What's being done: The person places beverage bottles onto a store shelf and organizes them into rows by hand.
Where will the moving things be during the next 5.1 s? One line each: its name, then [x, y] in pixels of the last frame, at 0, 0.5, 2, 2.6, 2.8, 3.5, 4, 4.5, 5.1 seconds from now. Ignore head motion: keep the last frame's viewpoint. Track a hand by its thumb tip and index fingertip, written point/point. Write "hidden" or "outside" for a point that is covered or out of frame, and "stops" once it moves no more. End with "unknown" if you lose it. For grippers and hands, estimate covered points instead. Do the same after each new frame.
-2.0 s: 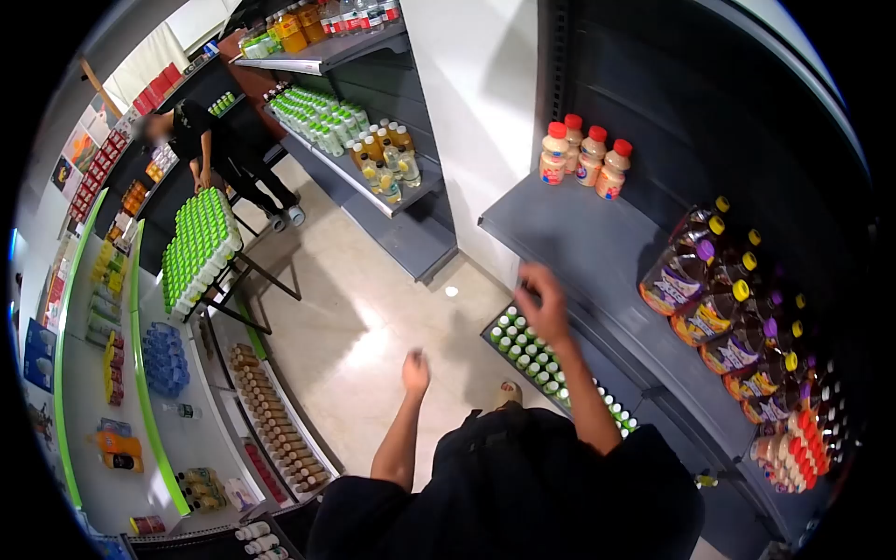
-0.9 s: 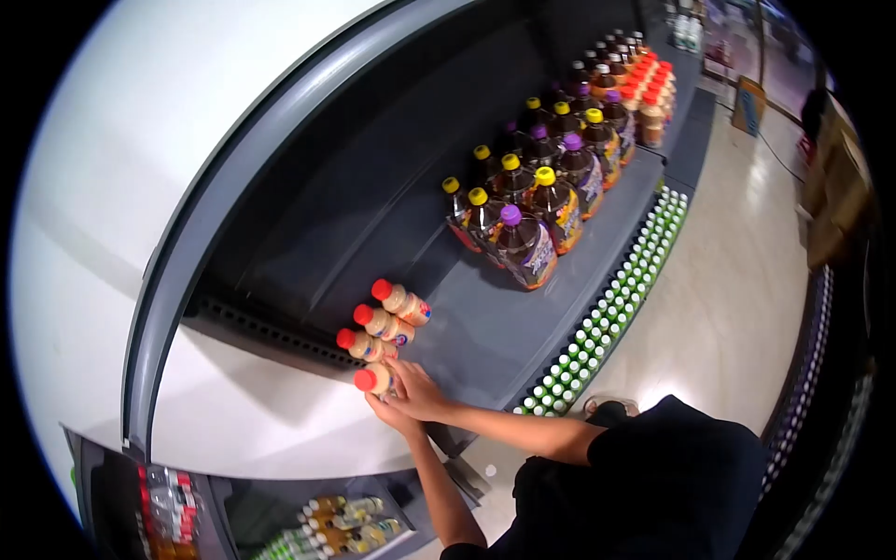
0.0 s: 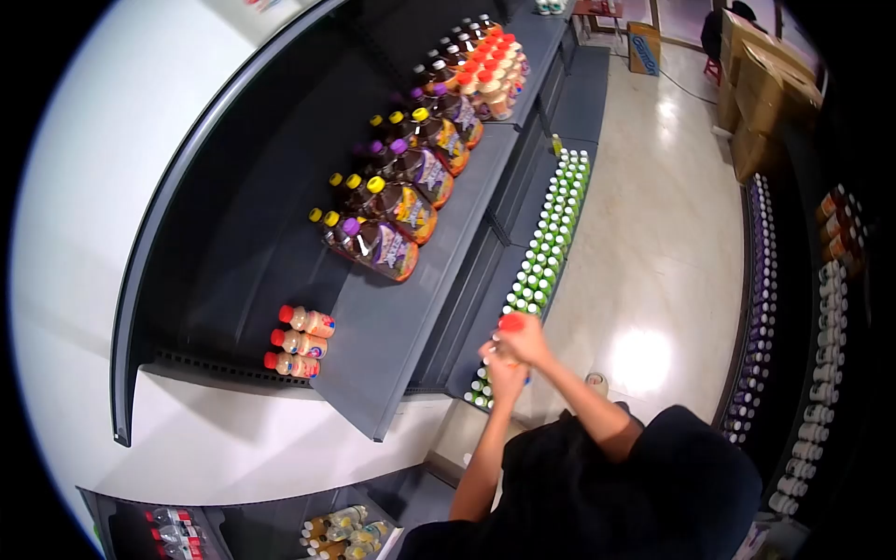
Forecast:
small cream drink bottle with red cap: [510, 337] [631, 358] [712, 185] [655, 123] [627, 99] [517, 47] stops
left hand: [528, 353]/[497, 341] [646, 364]/[626, 350] [722, 190]/[708, 190] [669, 128]/[650, 128] [639, 109]/[620, 103] [500, 54]/[483, 52] [500, 39]/[489, 40] stops
right hand: [500, 332]/[503, 328] [634, 335]/[632, 338] [705, 172]/[707, 176] [662, 129]/[649, 123] [631, 106]/[620, 96] [519, 51]/[511, 40] [521, 35]/[510, 33] [498, 38]/[489, 35] [499, 37]/[490, 34]

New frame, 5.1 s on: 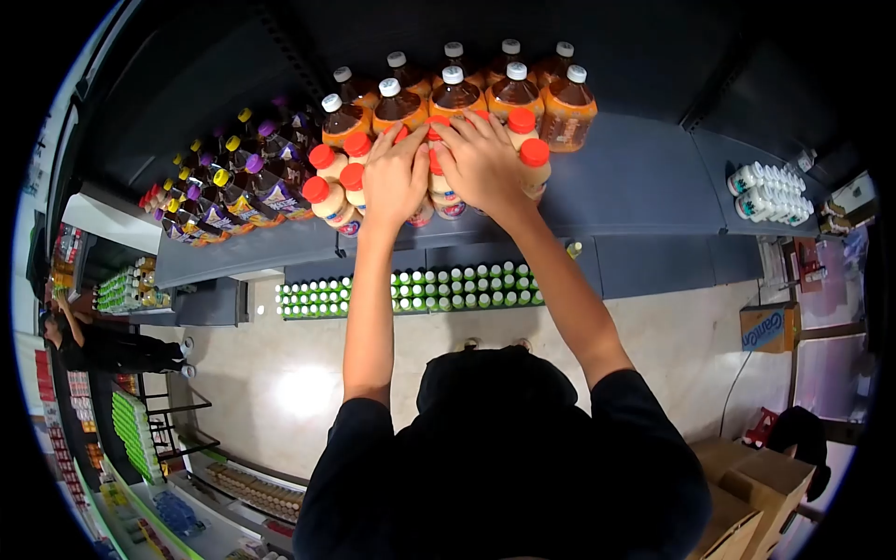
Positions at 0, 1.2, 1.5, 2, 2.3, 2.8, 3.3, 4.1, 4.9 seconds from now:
left hand: [424, 150]/[425, 130] [415, 150]/[411, 131] [410, 152]/[403, 137] [411, 239]/[390, 224] [410, 361]/[410, 347] [301, 457]/[298, 458] [273, 439]/[275, 438] [240, 425]/[244, 425] [138, 247]/[137, 242]
right hand: [442, 145]/[442, 124] [432, 145]/[430, 124] [429, 146]/[427, 124] [439, 144]/[439, 121] [429, 155]/[438, 123] [428, 476]/[427, 478] [417, 442]/[415, 440] [214, 397]/[218, 389] [152, 254]/[153, 245]

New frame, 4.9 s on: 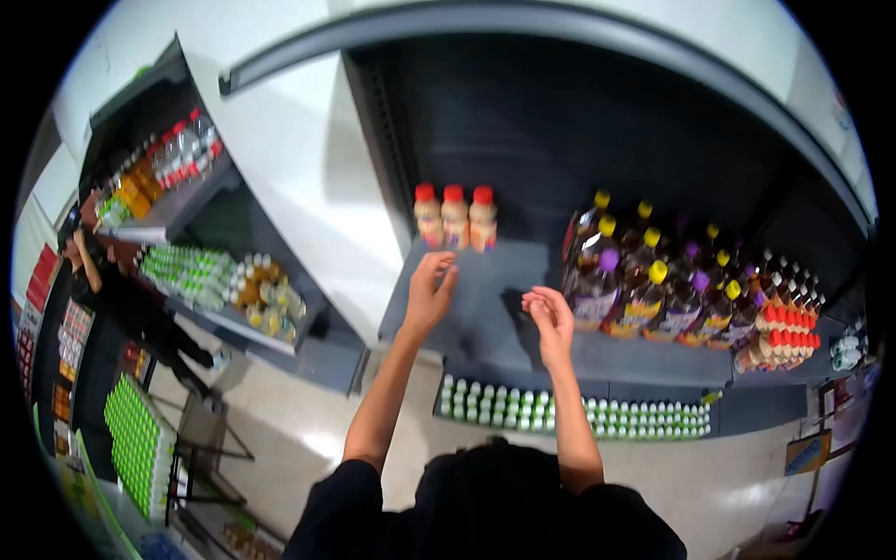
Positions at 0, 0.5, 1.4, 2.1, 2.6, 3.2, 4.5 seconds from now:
small cream drink bottle with red cap: [482, 220] [486, 213] [496, 261] [503, 382] [469, 469] [536, 526] [692, 489]
left hand: [453, 267]/[452, 256] [489, 232]/[492, 205] [448, 285]/[449, 260] [486, 425]/[495, 391] [454, 474]/[454, 474] [522, 540]/[522, 537] [691, 490]/[692, 476]
right hand: [532, 305]/[533, 289] [495, 222]/[511, 204] [480, 265]/[506, 245] [493, 390]/[522, 352] [490, 462]/[477, 467] [564, 520]/[551, 519] [697, 496]/[693, 491]

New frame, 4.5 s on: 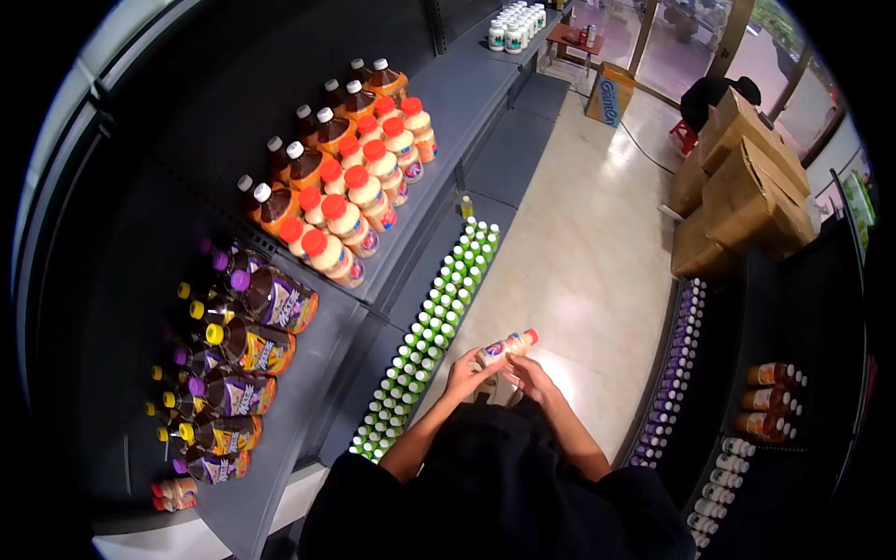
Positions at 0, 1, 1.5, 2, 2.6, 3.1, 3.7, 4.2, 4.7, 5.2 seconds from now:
small cream drink bottle with red cap: [505, 347] [464, 99] [402, 115] [398, 113] [402, 103] hidden hidden hidden hidden hidden
left hand: [495, 366]/[485, 349] [476, 161]/[461, 130] [481, 166]/[461, 150] [481, 169]/[463, 149] [509, 441]/[517, 445] [520, 437]/[530, 439] [465, 490]/[467, 489] [530, 495]/[541, 484] outside [193, 521]/[182, 519]
right hand: [512, 355]/[506, 353] [474, 100]/[474, 84] [419, 118]/[417, 103] [412, 123]/[410, 103] [487, 176]/[491, 165] [496, 312]/[487, 310] [454, 434]/[439, 438] [394, 505]/[385, 500] outside [151, 492]/[140, 476]

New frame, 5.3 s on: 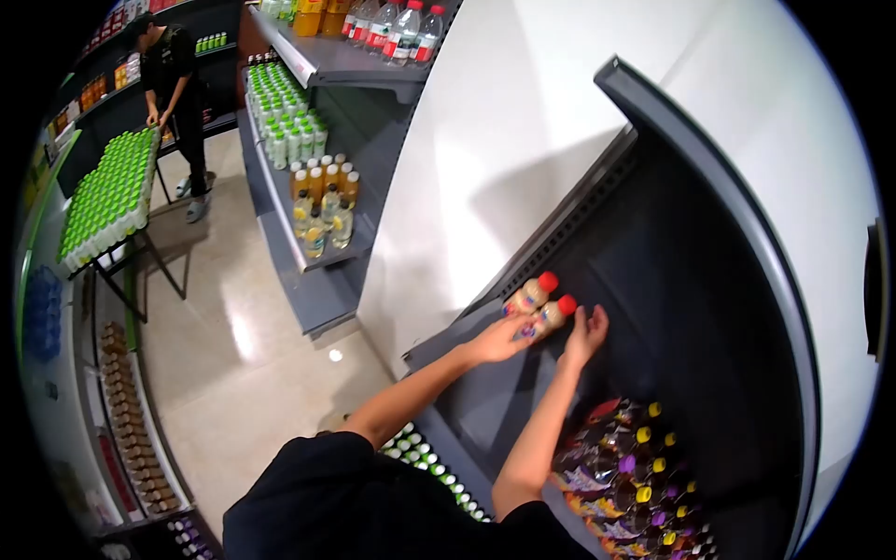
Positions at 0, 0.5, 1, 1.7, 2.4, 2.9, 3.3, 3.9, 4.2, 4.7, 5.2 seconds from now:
small cream drink bottle with red cap: [547, 319] [558, 320] [547, 365] [473, 496] outside outside outside outside outside outside outside
left hand: [530, 341]/[537, 319] [522, 342]/[537, 322] [517, 356]/[536, 339] [463, 475]/[498, 470] outside outside outside outside outside outside outside
right hand: [581, 308]/[597, 304] [545, 309]/[571, 314] [538, 366]/[561, 376] [464, 504]/[498, 508] outside outside outside outside outside outside outside

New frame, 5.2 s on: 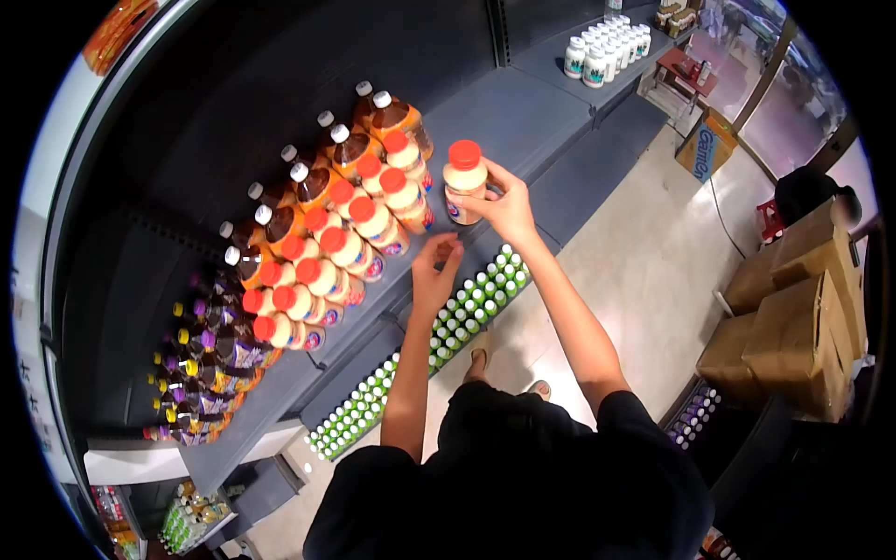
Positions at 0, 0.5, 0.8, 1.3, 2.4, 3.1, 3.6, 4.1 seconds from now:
small cream drink bottle with red cap: [465, 182] [428, 176] [433, 183] [433, 183] [433, 183] hidden hidden hidden
right hand: [455, 198]/[468, 158] [428, 203]/[431, 164] [452, 197]/[461, 162] [610, 386]/[620, 389] [539, 426]/[542, 421] [362, 516]/[358, 507] [204, 499]/[197, 491] [147, 437]/[145, 432]

